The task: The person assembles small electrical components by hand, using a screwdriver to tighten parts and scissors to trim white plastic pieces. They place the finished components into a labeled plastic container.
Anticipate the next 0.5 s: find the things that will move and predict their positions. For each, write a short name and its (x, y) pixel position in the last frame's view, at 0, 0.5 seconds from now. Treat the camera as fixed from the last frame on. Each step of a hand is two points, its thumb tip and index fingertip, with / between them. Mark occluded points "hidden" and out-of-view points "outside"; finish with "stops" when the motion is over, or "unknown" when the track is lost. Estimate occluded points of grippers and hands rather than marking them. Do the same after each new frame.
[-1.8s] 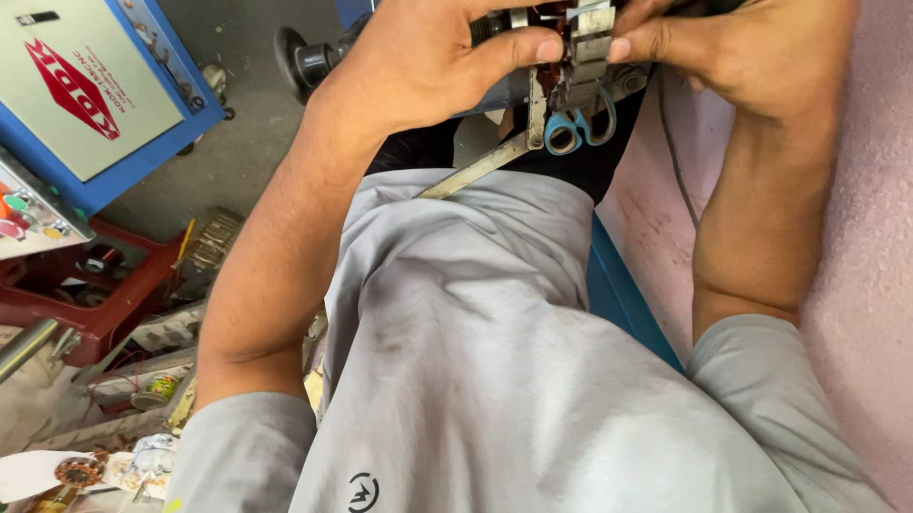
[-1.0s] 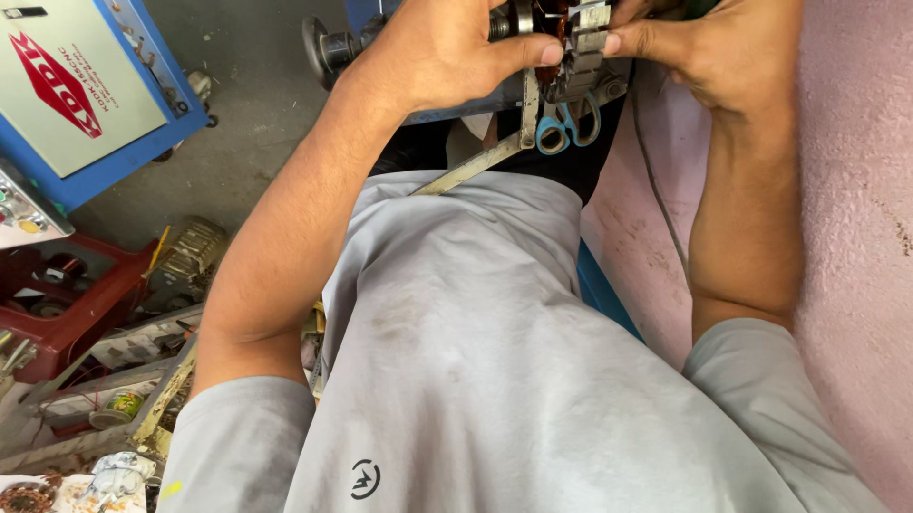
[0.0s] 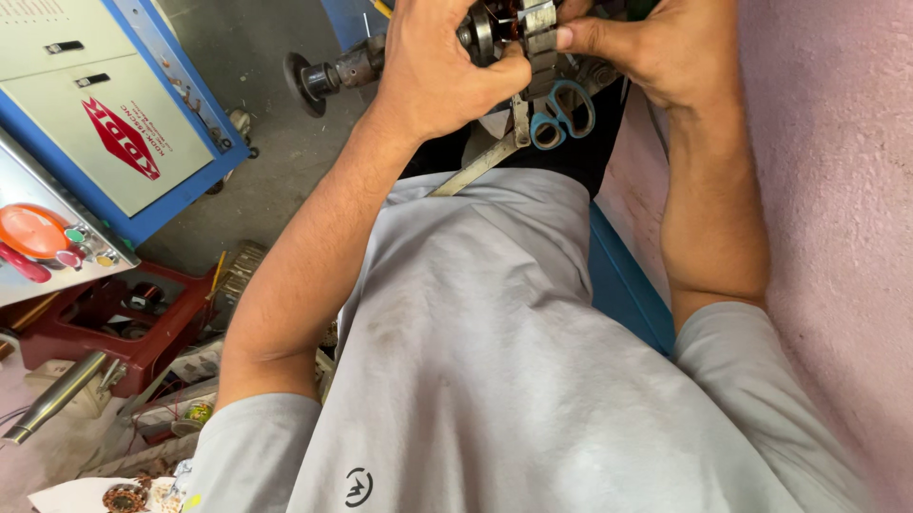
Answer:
green-handled screwdriver: (636, 11) (674, 42)
right hand: (560, 31)/(577, 10) (687, 18)/outside

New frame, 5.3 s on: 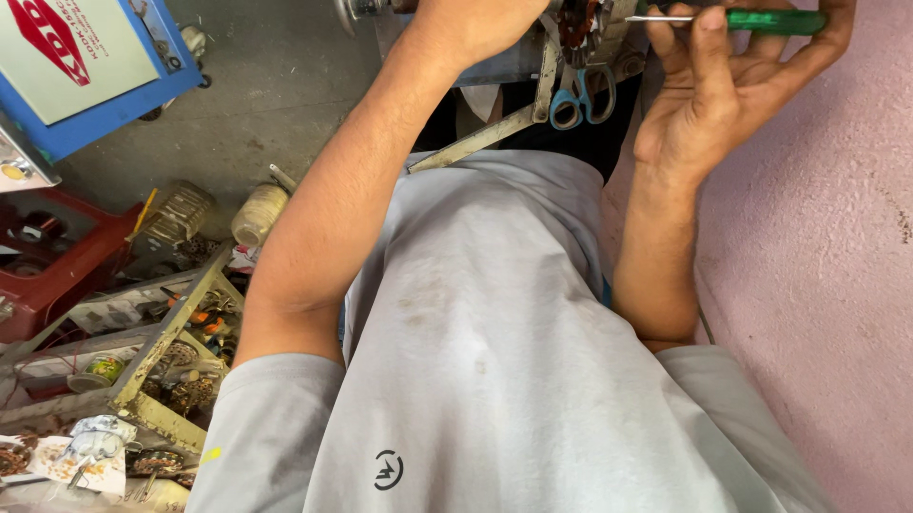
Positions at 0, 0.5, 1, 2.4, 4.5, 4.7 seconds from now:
green-handled screwdriver: (728, 20) (699, 18) (731, 21) (697, 10) (629, 71) (639, 65)
copper-wound motor stator: hidden hidden (601, 11) (611, 14) (590, 41) (593, 37)
right hand: (708, 18)/outside (684, 18)/outside (708, 13)/outside (715, 3)/outside (634, 23)/(638, 29) unknown

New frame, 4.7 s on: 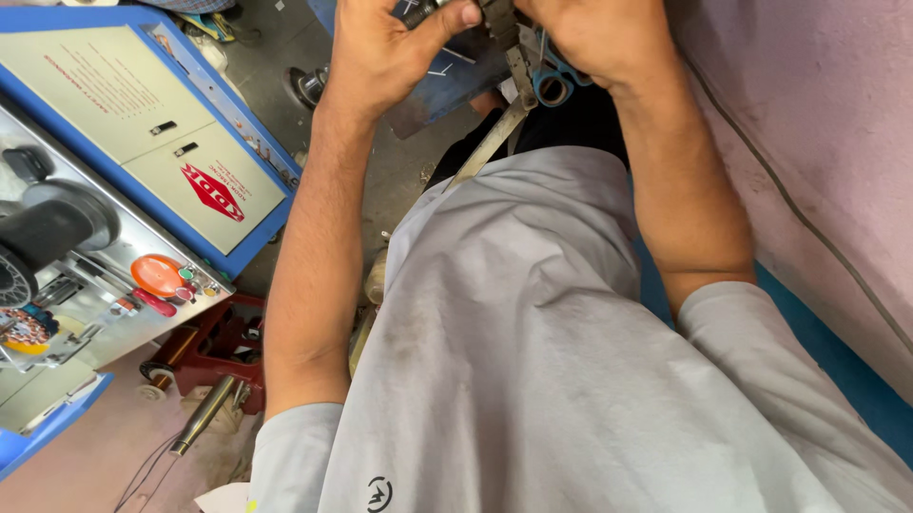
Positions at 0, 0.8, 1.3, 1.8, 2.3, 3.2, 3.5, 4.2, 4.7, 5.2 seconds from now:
green-handled screwdriver: (563, 17) outside outside outside outside outside outside outside outside outside
copper-wound motor stator: (500, 20) (500, 5) outside outside (478, 2) outside outside outside outside outside

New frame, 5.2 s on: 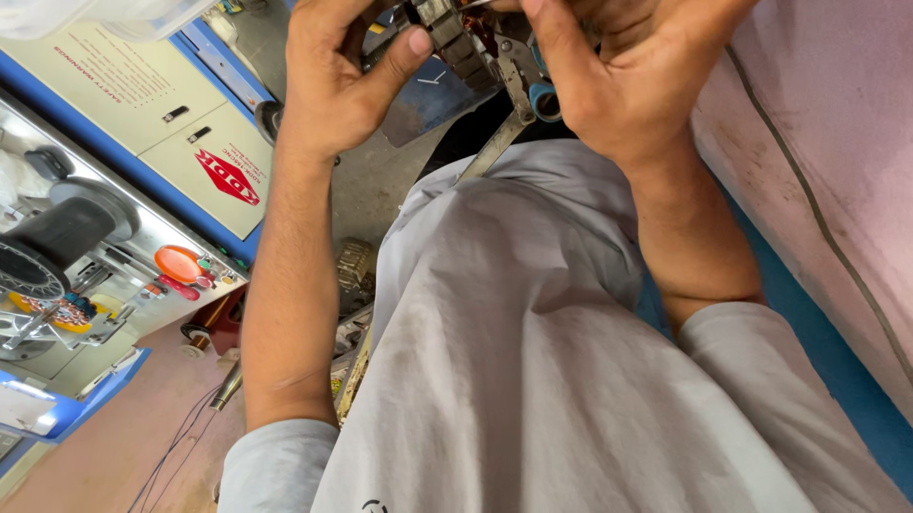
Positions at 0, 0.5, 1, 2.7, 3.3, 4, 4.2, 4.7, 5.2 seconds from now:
green-handled screwdriver: (577, 26) (610, 24) (646, 22) hidden hidden hidden hidden hidden hidden
blue-handled scissors: (536, 86) (536, 86) (536, 86) (536, 86) (536, 86) (518, 62) (516, 49) (487, 160) (460, 219)
copper-wound motor stator: (456, 37) (459, 33) (454, 31) (446, 15) (443, 27) stops
small white plastic piece: hidden hidden hidden hidden hidden (412, 223) (388, 231) (372, 256) (333, 246)
left hand: (429, 42)/outside (438, 38)/outside (433, 47)/outside (415, 53)/outside (396, 231)/(368, 202) (398, 225)/(397, 211) (377, 229)/(369, 207) (361, 248)/(372, 251) (338, 241)/(341, 234)
right hand: outside (505, 5)/(511, 0) (548, 8)/outside outside unknown

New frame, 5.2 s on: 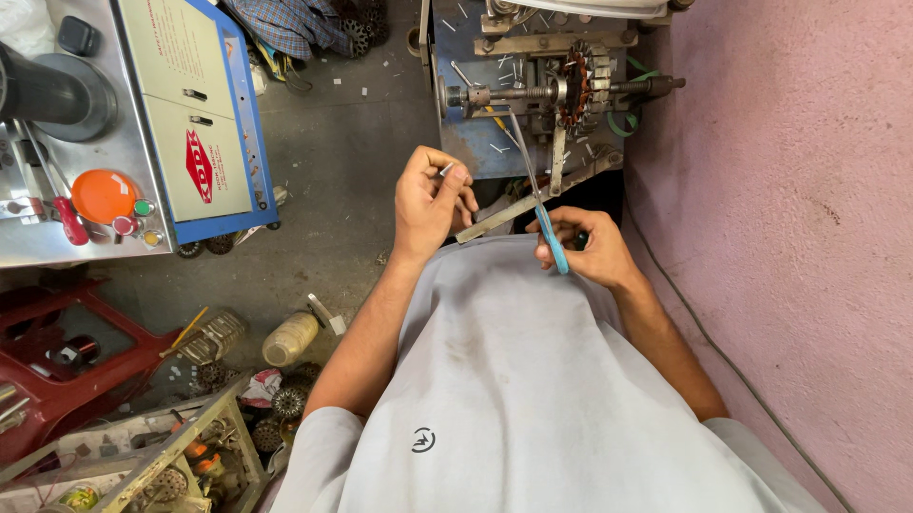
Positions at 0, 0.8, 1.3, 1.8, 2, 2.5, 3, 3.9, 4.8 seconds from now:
green-handled screwdriver: hidden (547, 243) (551, 239) (570, 228) (563, 231) (558, 233) (559, 230) (555, 234) hidden
blue-handled scissors: (536, 197) (498, 205) (502, 199) (528, 176) (519, 183) (509, 187) (512, 185) (506, 188) (537, 171)
small white plastic piece: (447, 170) (429, 134) (430, 131) (436, 121) (441, 117) (444, 109) (448, 113) (440, 111) (454, 107)
left hand: (460, 164)/(457, 165) (435, 137)/(427, 124) (436, 132)/(430, 121) (436, 124)/(427, 119) (443, 121)/(437, 103) (448, 114)/(443, 100) (454, 118)/(444, 103) (443, 107)/(445, 100) (453, 112)/(441, 93)
right hand: (536, 251)/(532, 228) (502, 256)/(503, 238) (509, 252)/(509, 234) (525, 236)/(527, 221) (521, 239)/(517, 224) (510, 241)/(511, 224) (512, 242)/(514, 221) (508, 243)/(508, 225) (548, 222)/(554, 205)

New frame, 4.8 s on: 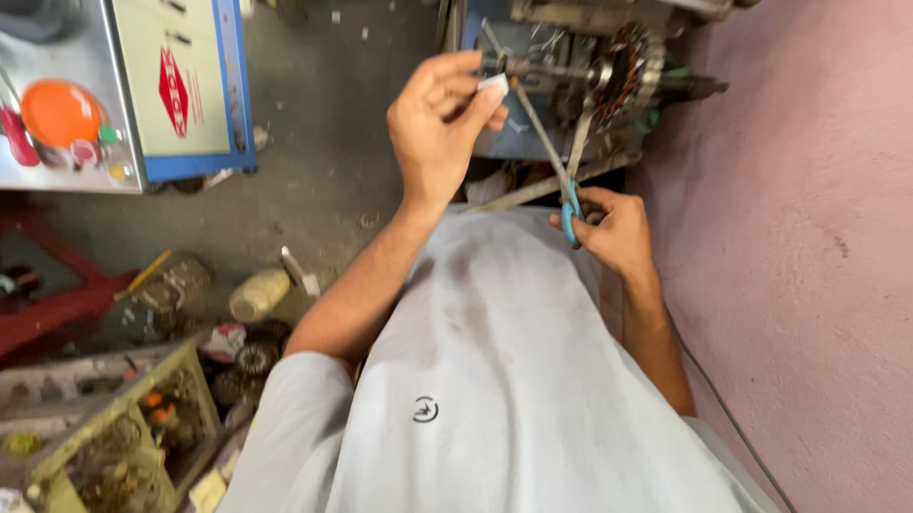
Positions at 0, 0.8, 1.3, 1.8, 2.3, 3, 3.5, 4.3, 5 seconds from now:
green-handled screwdriver: hidden hidden hidden hidden (626, 211) hidden hidden (673, 164) (662, 139)
blue-handled scissors: (555, 162) (600, 144) stops
copper-wound motor stator: (629, 77) (629, 77) (629, 77) (629, 77) (629, 77) (629, 77) (629, 77) (629, 77) (617, 98)
small white plastic piece: (494, 86) (569, 167) (575, 183) (576, 186) (585, 178) (592, 184) (597, 181) (649, 119) (648, 94)
left hand: (493, 91)/(481, 67) (565, 165)/(568, 154) (568, 178)/(568, 167) (575, 184)/(577, 173) (579, 176)/(581, 171) (586, 184)/(584, 174) (592, 181)/(596, 172) (631, 125)/(656, 100) (601, 102)/(611, 70)
right hand: (560, 217)/(567, 200) (574, 172)/(581, 162) (584, 185)/(592, 181) (585, 186)/(589, 177) (583, 187)/(596, 175) (597, 185)/(606, 181) (604, 183)/(612, 173) (637, 128)/(655, 118) (641, 103)/(659, 99)

